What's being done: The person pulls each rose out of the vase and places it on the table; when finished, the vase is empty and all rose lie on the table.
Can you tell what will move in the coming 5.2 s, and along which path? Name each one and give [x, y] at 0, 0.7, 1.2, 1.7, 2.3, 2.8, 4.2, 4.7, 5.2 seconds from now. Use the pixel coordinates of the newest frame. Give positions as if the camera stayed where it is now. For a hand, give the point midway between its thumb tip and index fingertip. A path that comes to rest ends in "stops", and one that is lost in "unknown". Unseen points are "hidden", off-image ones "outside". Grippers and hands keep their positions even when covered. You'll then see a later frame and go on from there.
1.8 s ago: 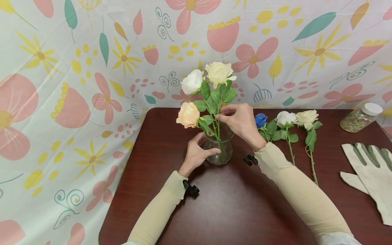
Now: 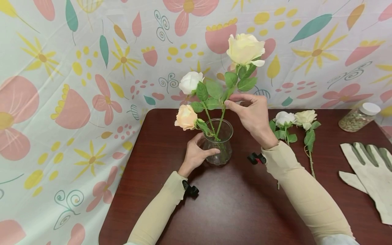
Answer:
pale yellow rose: [235, 83] [249, 77] [265, 73] [289, 68] [317, 72] [306, 99] [275, 133] [272, 136] [273, 132]
right hand: [232, 100] [246, 89] [260, 84] [281, 78] [305, 81] [297, 103] [279, 141] stops

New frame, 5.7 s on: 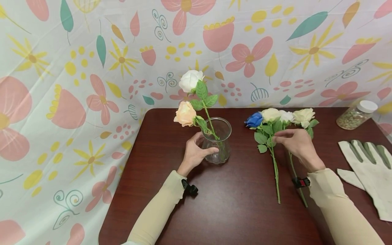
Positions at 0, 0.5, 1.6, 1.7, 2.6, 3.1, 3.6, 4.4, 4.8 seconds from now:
white rose: [202, 99] [202, 99] [202, 99] [202, 99] [201, 99] [202, 97] [209, 89] [229, 72] [245, 65]
right hand: [279, 137] [269, 127] [224, 117] [222, 116] [213, 115] [214, 113] [220, 105] [234, 87] [246, 79]

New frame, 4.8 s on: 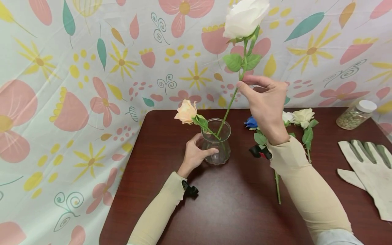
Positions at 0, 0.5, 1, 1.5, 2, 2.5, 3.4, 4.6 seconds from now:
white rose: [244, 67] [270, 54] [282, 65] [268, 92] [253, 122] [250, 132] [249, 136] [243, 122]
right hand: [245, 80] [268, 70] [282, 78] [272, 104] [261, 129] [258, 138] [257, 144] [257, 139]

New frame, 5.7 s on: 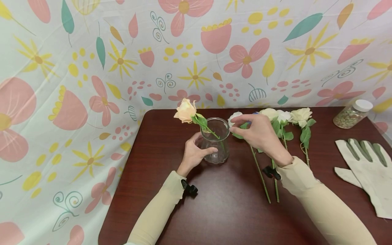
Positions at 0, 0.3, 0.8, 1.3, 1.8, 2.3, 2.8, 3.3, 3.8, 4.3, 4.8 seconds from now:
peach rose: [195, 118] [195, 118] [195, 118] [195, 119] [194, 120] [194, 115] [196, 107] [202, 97] [214, 81] [237, 64] [255, 64]
right hand: [237, 126] [224, 127] [213, 126] [212, 128] [212, 128] [211, 126] [212, 118] [215, 111] [226, 97] [245, 87] [263, 89]

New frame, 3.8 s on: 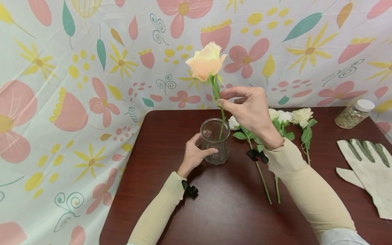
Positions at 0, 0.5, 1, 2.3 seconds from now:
peach rose: [214, 82] [237, 65] [255, 65] [236, 129]
right hand: [225, 99] [244, 88] [262, 90] [244, 136]

